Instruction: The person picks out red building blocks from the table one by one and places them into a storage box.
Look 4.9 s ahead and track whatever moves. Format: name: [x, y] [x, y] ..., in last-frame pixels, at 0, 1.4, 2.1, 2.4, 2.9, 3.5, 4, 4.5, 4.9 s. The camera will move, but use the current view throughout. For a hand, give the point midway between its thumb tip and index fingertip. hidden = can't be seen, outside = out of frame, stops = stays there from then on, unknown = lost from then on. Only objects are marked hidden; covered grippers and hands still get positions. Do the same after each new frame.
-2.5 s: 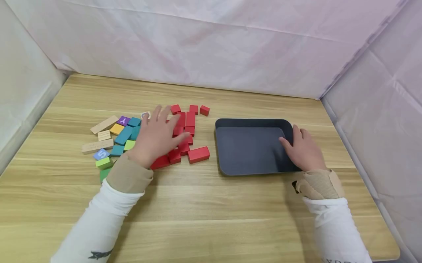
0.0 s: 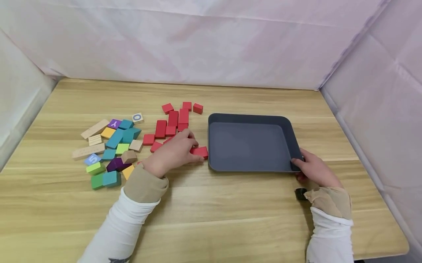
dark gray storage tray: [253, 143] [252, 143] [242, 138] [239, 137] [238, 136] [240, 136] [240, 136] [240, 141] [229, 149]
red cube block: hidden [244, 151] [257, 157] [263, 159] [242, 157] stops
long red block: [200, 153] [200, 153] [200, 153] [200, 153] [200, 153] [200, 153] [200, 153] [190, 151] [174, 148]
left hand: [200, 154] [244, 150] [259, 158] [261, 156] [240, 157] [182, 157] [175, 158] [179, 157] [166, 155]
right hand: [293, 158] [294, 156] [283, 155] [281, 152] [282, 152] [280, 151] [281, 152] [282, 159] [272, 162]

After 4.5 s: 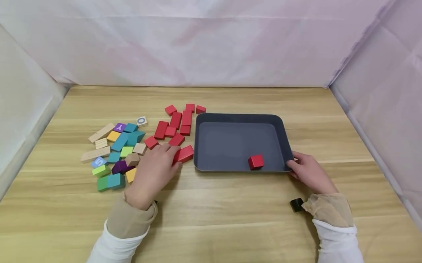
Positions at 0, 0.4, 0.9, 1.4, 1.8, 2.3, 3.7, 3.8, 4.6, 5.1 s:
dark gray storage tray: [243, 142] [231, 151] [224, 154] [222, 156] [220, 157] [227, 152] stops
long red block: [185, 154] [170, 150] [174, 139] [200, 154] [224, 170] [228, 168] stops
red cube block: [161, 159] [161, 159] [161, 159] [161, 159] [161, 159] [161, 159] [158, 161] [158, 162] [162, 160] [180, 160]
left hand: [180, 159] [167, 157] [175, 147] [199, 162] [218, 173] [224, 174] [156, 167] [158, 168] [162, 163] [182, 162]
right hand: [287, 161] [276, 164] [268, 165] [266, 167] [266, 168] [271, 167] stops

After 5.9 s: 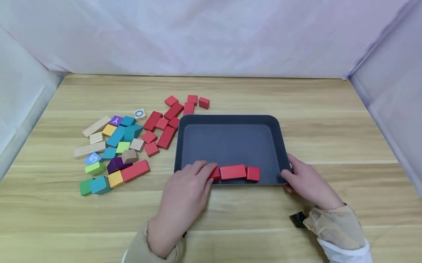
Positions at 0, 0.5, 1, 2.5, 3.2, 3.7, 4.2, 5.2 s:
red cube block: [253, 174] [262, 176] [266, 176] stops
long red block: [233, 172] [243, 176] [247, 178] stops
red cube block: [214, 174] [225, 180] stops
long red block: [135, 171] [135, 171] [135, 171] [142, 170] [149, 174] [153, 172] [164, 169] [196, 182]
left hand: [215, 176] [226, 181] [228, 188] [149, 172] [152, 176] [157, 167] [170, 169] [199, 186]

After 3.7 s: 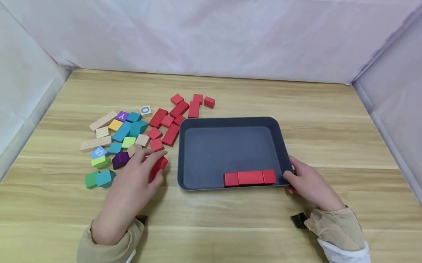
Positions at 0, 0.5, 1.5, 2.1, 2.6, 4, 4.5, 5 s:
long red block: [158, 167] [171, 165] [201, 178] [208, 179] [211, 185] stops
left hand: [163, 164] [176, 165] [204, 184] [211, 182] [217, 191] [161, 151] [166, 160] [168, 163]

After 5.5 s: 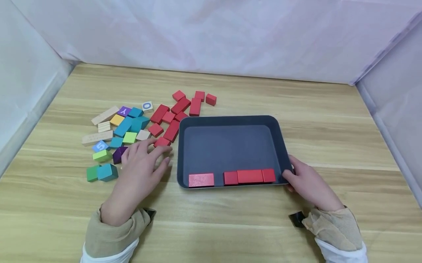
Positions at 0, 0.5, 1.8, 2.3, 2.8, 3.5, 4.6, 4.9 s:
small red square block: [162, 142] [170, 139] [227, 161] [222, 160] stops
left hand: [169, 157] [176, 155] [232, 186] [227, 184] [220, 161] [174, 141] [173, 153] [168, 150]

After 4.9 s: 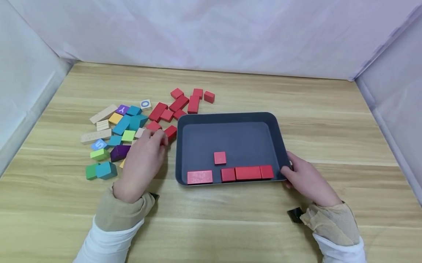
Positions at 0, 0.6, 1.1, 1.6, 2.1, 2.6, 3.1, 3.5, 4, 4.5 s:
small red square block: [220, 158] [220, 158] [220, 158] [223, 158] [232, 160] stops
long red block: [169, 134] [168, 128] [199, 150] [206, 163] [215, 164] stops
small red square block: [154, 127] [154, 127] [154, 127] [154, 127] [154, 127] [154, 127] [154, 127] [155, 127] [157, 128] [165, 133]
left hand: [166, 147] [168, 136] [193, 158] [199, 172] [208, 171] [206, 165] [182, 139] [169, 136] [168, 141] [173, 144]

